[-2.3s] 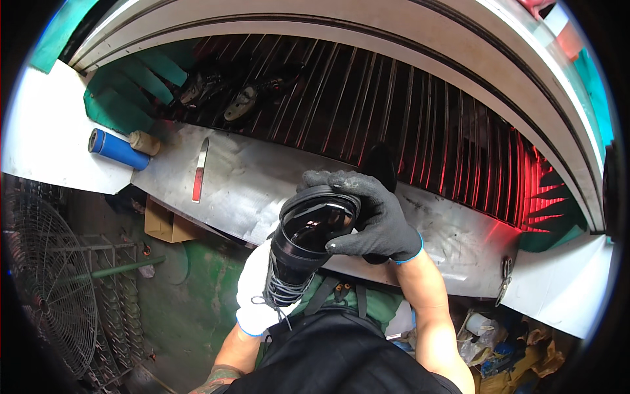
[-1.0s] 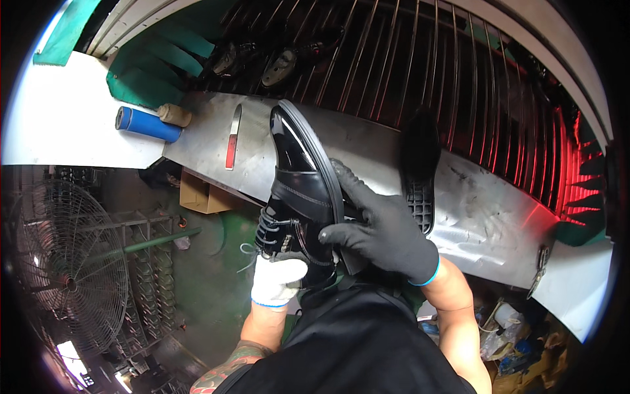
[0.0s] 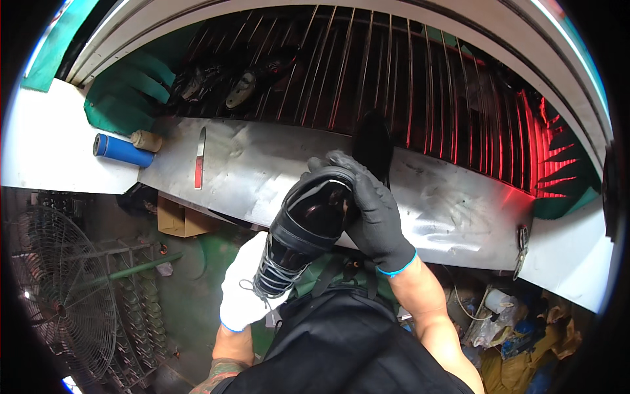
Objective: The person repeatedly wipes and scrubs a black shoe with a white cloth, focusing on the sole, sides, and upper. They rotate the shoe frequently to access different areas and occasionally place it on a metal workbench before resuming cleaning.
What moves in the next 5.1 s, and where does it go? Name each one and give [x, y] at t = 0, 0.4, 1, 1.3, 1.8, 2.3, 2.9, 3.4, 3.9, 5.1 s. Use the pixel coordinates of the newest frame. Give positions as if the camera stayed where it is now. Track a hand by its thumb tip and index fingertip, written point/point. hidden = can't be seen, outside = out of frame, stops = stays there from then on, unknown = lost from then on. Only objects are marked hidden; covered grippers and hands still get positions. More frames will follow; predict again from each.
black patent lace-up shoe: [303, 229] [315, 217] [318, 231] [310, 227] [316, 189] [302, 173] [312, 172] [304, 179] [285, 267] [333, 218]
left hand: [292, 279]/[272, 239] [273, 262]/[273, 246] [305, 242]/[300, 211] [287, 209]/[281, 177] [283, 239]/[259, 205] [270, 170]/[262, 111] [269, 139]/[275, 100] [266, 171]/[258, 108] [243, 287]/[255, 276] [312, 248]/[308, 227]
right hand: [359, 176]/[333, 147] [318, 230]/[318, 185] [322, 245]/[311, 205] [300, 258]/[319, 184] [375, 147]/[357, 138] [303, 193]/[321, 109] [306, 191]/[329, 114] [296, 219]/[318, 133] [304, 281]/[292, 249] [345, 261]/[336, 245]

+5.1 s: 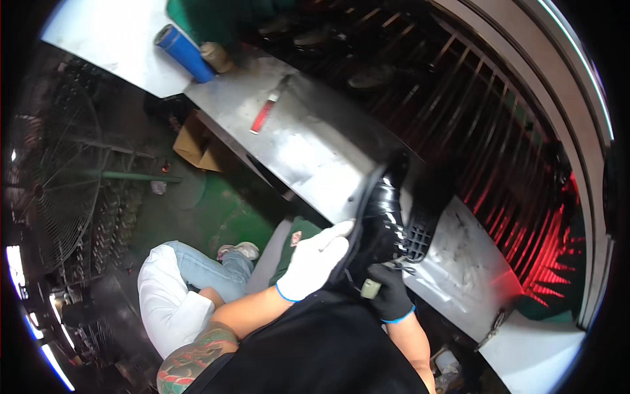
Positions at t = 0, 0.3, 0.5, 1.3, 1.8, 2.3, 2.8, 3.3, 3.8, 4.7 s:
black patent lace-up shoe: [374, 227] [389, 223] [407, 210] [418, 255] [388, 252] [418, 213] [496, 124] hidden hidden [521, 128]
black patent lace-up shoe: [389, 76] [389, 76] [389, 76] [389, 76] [389, 76] [389, 76] [389, 76] [389, 76] [389, 76] [335, 155]
left hand: [346, 247]/[347, 224] [345, 233]/[345, 225] [348, 198]/[348, 159] [319, 244]/[372, 187] [340, 141]/[344, 129] [345, 195]/[343, 195] [351, 193]/[345, 197] [352, 196]/[344, 199] [352, 179]/[355, 165] [287, 196]/[337, 165]
right hand: [365, 270]/[363, 252] [357, 268]/[351, 263] [362, 278]/[395, 221] [357, 277]/[388, 226] [356, 280]/[353, 275] [384, 281]/[379, 244] [493, 113]/[492, 105] [451, 78]/[455, 75] [479, 139]/[484, 133] [450, 179]/[456, 172]

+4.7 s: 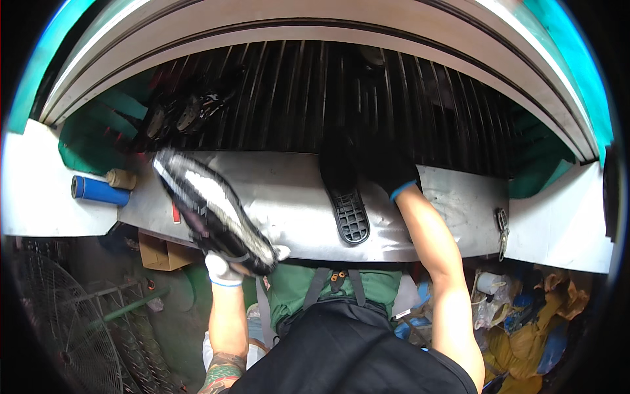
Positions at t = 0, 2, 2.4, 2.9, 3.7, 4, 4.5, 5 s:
black patent lace-up shoe: [215, 212] [274, 228] [273, 228] [260, 231] [272, 229] [293, 227] [307, 241] [304, 246]
black rubber sole: [343, 189] [285, 185] [284, 186] [289, 212] [296, 218] [275, 204] [296, 222] [292, 217]
black rubber sole: [379, 148] [402, 192] stops
left hand: [214, 259]/[241, 210] [290, 268]/[248, 232] [294, 272]/[247, 235] [288, 296]/[263, 247] [292, 285]/[268, 243] [286, 268]/[264, 243] [306, 262]/[293, 221] [288, 239]/[275, 214]
right hand: [352, 149]/[357, 138] [299, 240]/[290, 173] [297, 245]/[283, 173] [284, 254]/[259, 165] [306, 274]/[302, 194] [281, 253]/[298, 195] [315, 266]/[299, 220] [306, 258]/[300, 204]

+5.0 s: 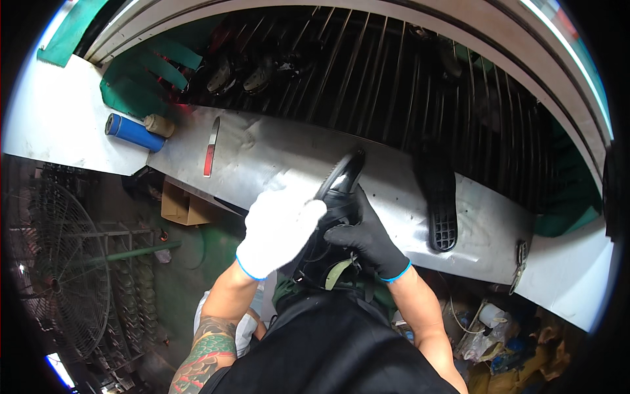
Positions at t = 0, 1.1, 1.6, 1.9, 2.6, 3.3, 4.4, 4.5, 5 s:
black patent lace-up shoe: [333, 222] [364, 185] [360, 185] [357, 177] [362, 182] [322, 247] [328, 215] [334, 219] [345, 194]
black rubber sole: [326, 192] [342, 180] [306, 179] [329, 171] [338, 177] [296, 257] [301, 213] [310, 221] [315, 188]
left hand: [317, 212]/[310, 184] [321, 224]/[308, 179] [276, 161]/[296, 119] [332, 172]/[337, 108] [326, 161]/[341, 111] [288, 258]/[307, 228] [288, 252]/[284, 212] [296, 251]/[295, 218] [309, 214]/[308, 168]
right hand: [330, 236]/[336, 181] [367, 195]/[384, 145] [342, 207]/[382, 139] [341, 207]/[379, 137] [339, 211]/[388, 145] [327, 259]/[326, 221] [342, 250]/[346, 210] [341, 253]/[334, 229] [344, 250]/[359, 202]

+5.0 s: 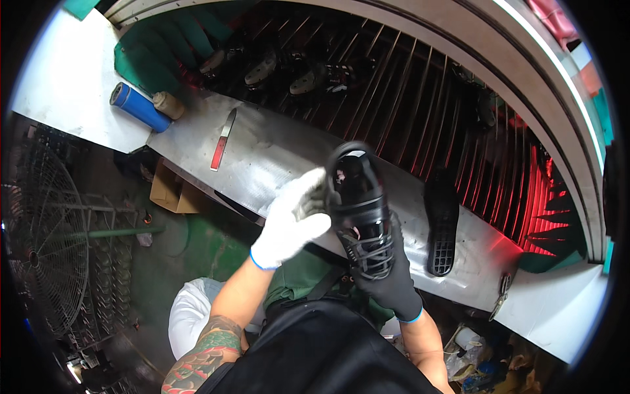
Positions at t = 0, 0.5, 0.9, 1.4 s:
black patent lace-up shoe: [359, 212] [326, 244] [345, 231] [348, 246]
black rubber sole: [331, 202] [316, 209] [316, 226] [323, 251]
left hand: [328, 229]/[329, 181] [307, 229]/[329, 208] [299, 173]/[309, 150] [315, 211]/[314, 214]
right hand: [352, 266]/[372, 221] [346, 282]/[358, 236] [346, 299]/[347, 245] [361, 290]/[350, 255]

